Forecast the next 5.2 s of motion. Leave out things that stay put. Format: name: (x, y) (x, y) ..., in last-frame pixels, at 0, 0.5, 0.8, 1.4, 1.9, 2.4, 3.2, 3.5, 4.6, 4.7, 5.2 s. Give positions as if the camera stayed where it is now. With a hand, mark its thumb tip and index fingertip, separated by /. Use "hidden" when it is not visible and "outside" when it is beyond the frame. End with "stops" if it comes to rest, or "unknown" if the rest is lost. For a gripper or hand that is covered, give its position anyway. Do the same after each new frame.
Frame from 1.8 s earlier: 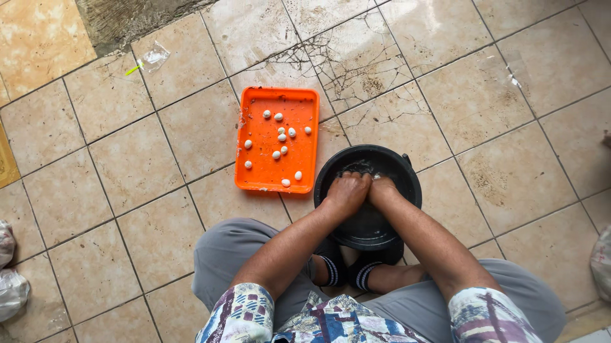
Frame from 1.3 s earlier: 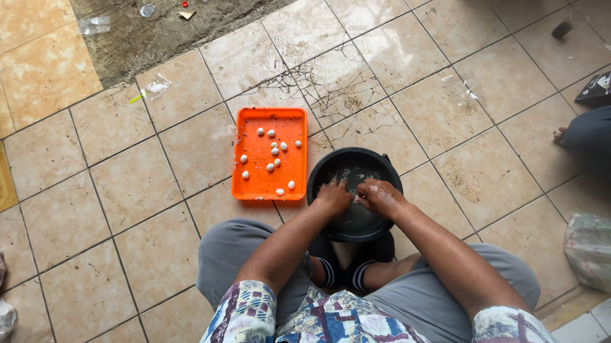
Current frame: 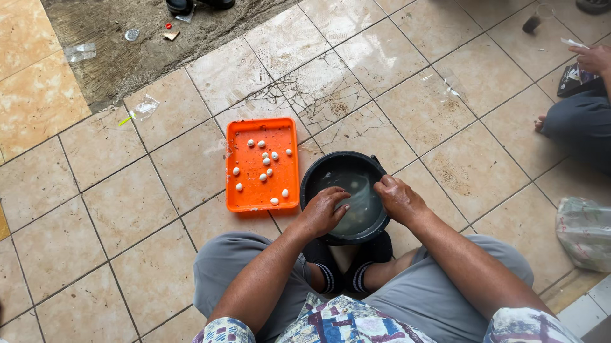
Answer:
left hand: (348, 206)/(348, 196) (348, 207)/(348, 197) (348, 207)/(348, 196) (349, 207)/(348, 197) (348, 207)/(348, 197) (347, 196)/(346, 184) (347, 191)/(347, 184) (346, 189)/(346, 182) (347, 195)/(347, 185) (347, 196)/(348, 185) (341, 193)/(347, 180)
right hand: (384, 194)/(378, 189) (382, 190)/(371, 177) (384, 189)/(380, 186) (386, 180)/(376, 171) (379, 183)/(376, 173) (372, 184)/(373, 175) (354, 186)/(352, 183) (352, 185)/(348, 182) (354, 188)/(352, 183) (354, 189)/(353, 183) (357, 190)/(358, 183)

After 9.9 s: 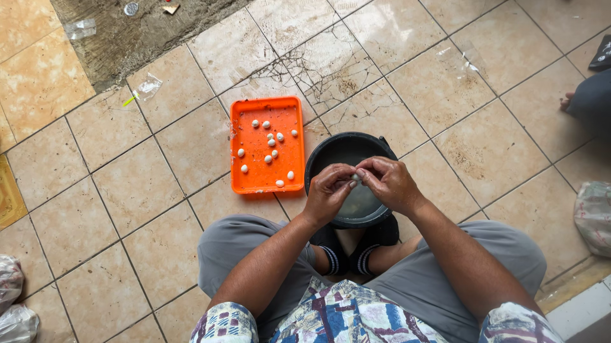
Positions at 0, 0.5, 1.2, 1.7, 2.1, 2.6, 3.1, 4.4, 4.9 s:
small quail egg: (354, 178) (358, 177) (342, 162) (354, 175) (354, 177) (348, 171) (352, 174) (355, 171) (345, 166)
left hand: (355, 184)/(355, 173) (359, 182)/(361, 172) (340, 166)/(341, 154) (353, 181)/(353, 172) (353, 184)/(353, 174) (341, 174)/(346, 164) (347, 178)/(350, 168) (351, 168)/(357, 163) (352, 172)/(352, 159)
right hand: (359, 172)/(356, 169) (365, 169)/(358, 162) (366, 168)/(365, 162) (361, 171)/(357, 164) (359, 175)/(356, 165) (366, 170)/(362, 165) (361, 171)/(357, 165) (364, 164)/(362, 161) (371, 163)/(367, 160)

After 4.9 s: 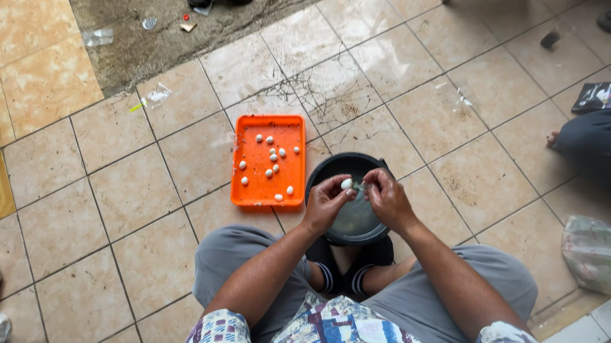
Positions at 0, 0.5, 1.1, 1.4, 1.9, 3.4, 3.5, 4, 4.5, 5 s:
small quail egg: (347, 184) (350, 195) (354, 188) (339, 176) (349, 191) (270, 180) stops
left hand: (352, 191)/(352, 179) (354, 199)/(353, 185) (357, 195)/(357, 182) (335, 179)/(341, 173) (347, 190)/(353, 186) (311, 133)/(306, 124) (351, 153)/(351, 141) (351, 208)/(354, 199) (352, 217)/(356, 201) (351, 208)/(363, 191)
right hand: (371, 183)/(367, 180) (355, 192)/(354, 186) (366, 181)/(361, 178) (365, 184)/(363, 176) (357, 191)/(355, 186) (350, 201)/(347, 198) (348, 197)/(346, 198) (370, 194)/(372, 192) (383, 198)/(381, 195) (378, 195)/(371, 190)

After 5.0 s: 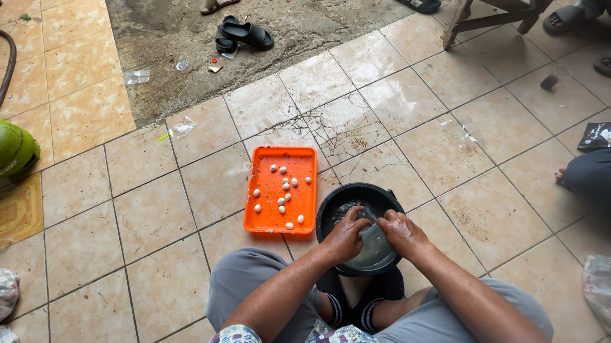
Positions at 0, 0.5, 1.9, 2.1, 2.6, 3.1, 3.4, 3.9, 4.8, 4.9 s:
left hand: (360, 239)/(372, 223) (363, 237)/(367, 224) (367, 237)/(371, 228) (367, 237)/(370, 228) (367, 238)/(370, 229) (367, 239)/(370, 230) (367, 240)/(370, 232) (363, 218)/(366, 209) stops
right hand: (387, 228)/(380, 222) (392, 227)/(387, 223) (396, 221)/(387, 211) (397, 220)/(390, 212) (395, 219)/(392, 211) (394, 222)/(392, 215) (399, 223)/(392, 218) (369, 218)/(367, 215) stops

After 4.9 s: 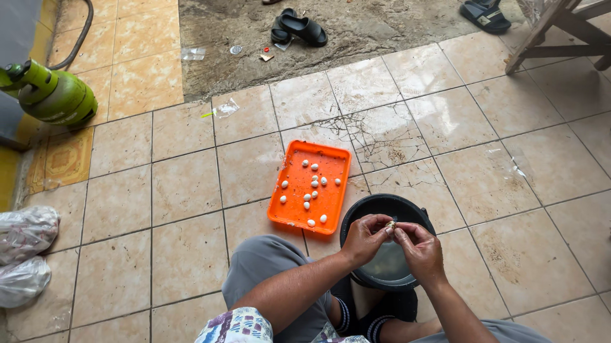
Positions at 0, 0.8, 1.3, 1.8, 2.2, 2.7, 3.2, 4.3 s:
small speckled quail egg: (390, 227) (393, 230) (391, 223) (381, 225) (387, 235) (388, 239) (386, 232) (387, 231)
left hand: (392, 228)/(393, 222) (396, 236)/(394, 228) (385, 219)/(393, 214) (384, 234)/(387, 216) (388, 243)/(390, 228) (387, 248)/(392, 232) (387, 241)/(391, 226) (381, 235)/(390, 222)
right hand: (396, 231)/(393, 225) (398, 232)/(400, 229) (407, 230)/(403, 229) (404, 234)/(405, 230) (394, 238)/(394, 231) (395, 239)/(397, 233) (391, 239)/(396, 230) (413, 233)/(409, 230)

